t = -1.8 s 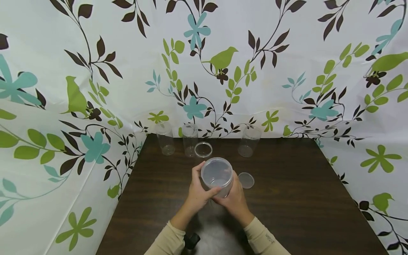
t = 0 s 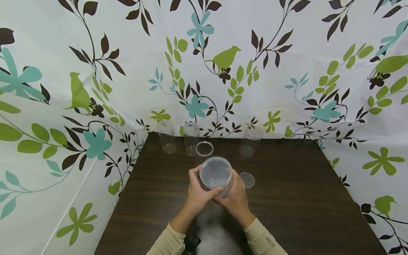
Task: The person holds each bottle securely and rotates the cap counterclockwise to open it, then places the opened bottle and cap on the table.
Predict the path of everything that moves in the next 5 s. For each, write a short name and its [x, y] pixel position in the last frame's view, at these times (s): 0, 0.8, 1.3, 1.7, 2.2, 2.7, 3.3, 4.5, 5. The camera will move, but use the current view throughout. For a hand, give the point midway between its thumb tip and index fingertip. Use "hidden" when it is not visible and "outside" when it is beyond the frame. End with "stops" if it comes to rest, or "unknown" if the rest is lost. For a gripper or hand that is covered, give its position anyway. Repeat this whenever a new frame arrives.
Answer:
wide clear plastic jar: [219, 186] [218, 191] [219, 184] [218, 189] [216, 187] [217, 183] [212, 198] [209, 201] [211, 192]
wide translucent lid: [215, 172] [216, 176] [215, 169] [217, 172] [214, 171] [214, 169] [209, 179] [206, 181] [208, 176]
left hand: [211, 179] [211, 178] [213, 175] [203, 173] [209, 175] [210, 173] [203, 177] [196, 180] [204, 178]
right hand: [219, 185] [218, 191] [220, 183] [217, 188] [214, 186] [217, 182] [212, 193] [210, 195] [211, 189]

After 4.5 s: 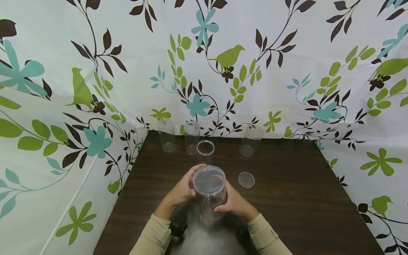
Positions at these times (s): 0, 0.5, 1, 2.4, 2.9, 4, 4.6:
wide clear plastic jar: [211, 200] [213, 192] [216, 183] [216, 185] [215, 198] [217, 184] [217, 196]
wide translucent lid: [209, 180] [210, 175] [213, 170] [214, 171] [215, 179] [215, 170] [218, 175]
left hand: [199, 179] [206, 177] [210, 174] [212, 175] [204, 176] [212, 174] [204, 174]
right hand: [212, 195] [212, 189] [216, 183] [216, 186] [216, 193] [219, 183] [218, 191]

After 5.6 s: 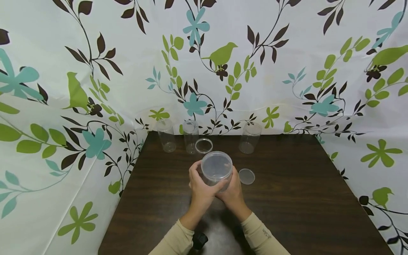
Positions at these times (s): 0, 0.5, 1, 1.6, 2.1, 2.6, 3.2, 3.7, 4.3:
wide clear plastic jar: [218, 180] [214, 198] [217, 183] [217, 189] [215, 196] [215, 185] [211, 201] [212, 195] [215, 181]
wide translucent lid: [216, 165] [212, 179] [214, 169] [216, 170] [213, 176] [212, 169] [209, 180] [209, 178] [212, 168]
left hand: [213, 172] [204, 177] [211, 173] [204, 171] [208, 177] [210, 175] [197, 176] [201, 178] [206, 175]
right hand: [219, 180] [214, 193] [215, 181] [215, 186] [215, 192] [214, 184] [212, 195] [211, 190] [215, 180]

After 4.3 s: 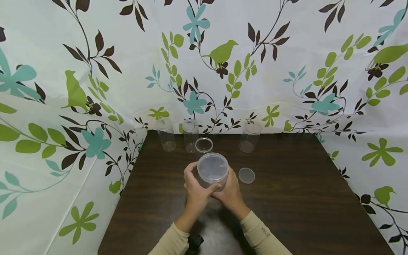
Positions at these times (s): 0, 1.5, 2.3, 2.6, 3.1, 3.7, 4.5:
wide clear plastic jar: [215, 181] [215, 178] [232, 162] [231, 157] [231, 151] stops
wide translucent lid: [212, 167] [200, 165] [180, 170] [179, 174] [182, 177] stops
left hand: [206, 175] [196, 166] [170, 174] [168, 176] [170, 180] [168, 173] [182, 138]
right hand: [215, 180] [213, 183] [233, 163] [232, 156] [232, 152] stops

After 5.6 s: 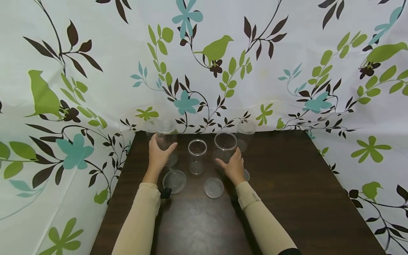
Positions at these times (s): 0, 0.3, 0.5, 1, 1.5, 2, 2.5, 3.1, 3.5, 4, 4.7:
narrow clear lidless jar: [197, 157] [197, 157] [197, 157] [197, 158] [198, 150] [199, 144] stops
tall clear plastic jar: [168, 144] [162, 156] [169, 165] [174, 171] [171, 174] [181, 178] [186, 185] [190, 195] [187, 190] [190, 202] [184, 189]
small translucent lid: [166, 127] [162, 141] [171, 152] [175, 156] [171, 159] [185, 164] [192, 169] [196, 172] [195, 168] [197, 174] [188, 166]
left hand: [163, 138] [160, 154] [166, 164] [171, 170] [167, 173] [179, 178] [186, 184] [193, 190] [188, 184] [196, 195] [186, 182]
right hand: [227, 153] [226, 150] [206, 157] [191, 171] [188, 171] [189, 162] [186, 166] [189, 170] stops

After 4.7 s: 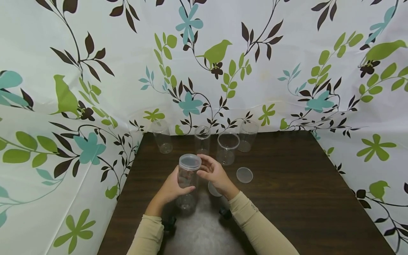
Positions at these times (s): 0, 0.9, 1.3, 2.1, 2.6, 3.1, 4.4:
tall clear plastic jar: [187, 183] [188, 184] [188, 182] [192, 188] [187, 183] [191, 185] [192, 191]
small translucent lid: [190, 161] [187, 158] [190, 160] [194, 164] [187, 162] [193, 166] [194, 170]
left hand: [190, 178] [189, 178] [190, 178] [193, 182] [188, 178] [193, 181] [194, 187]

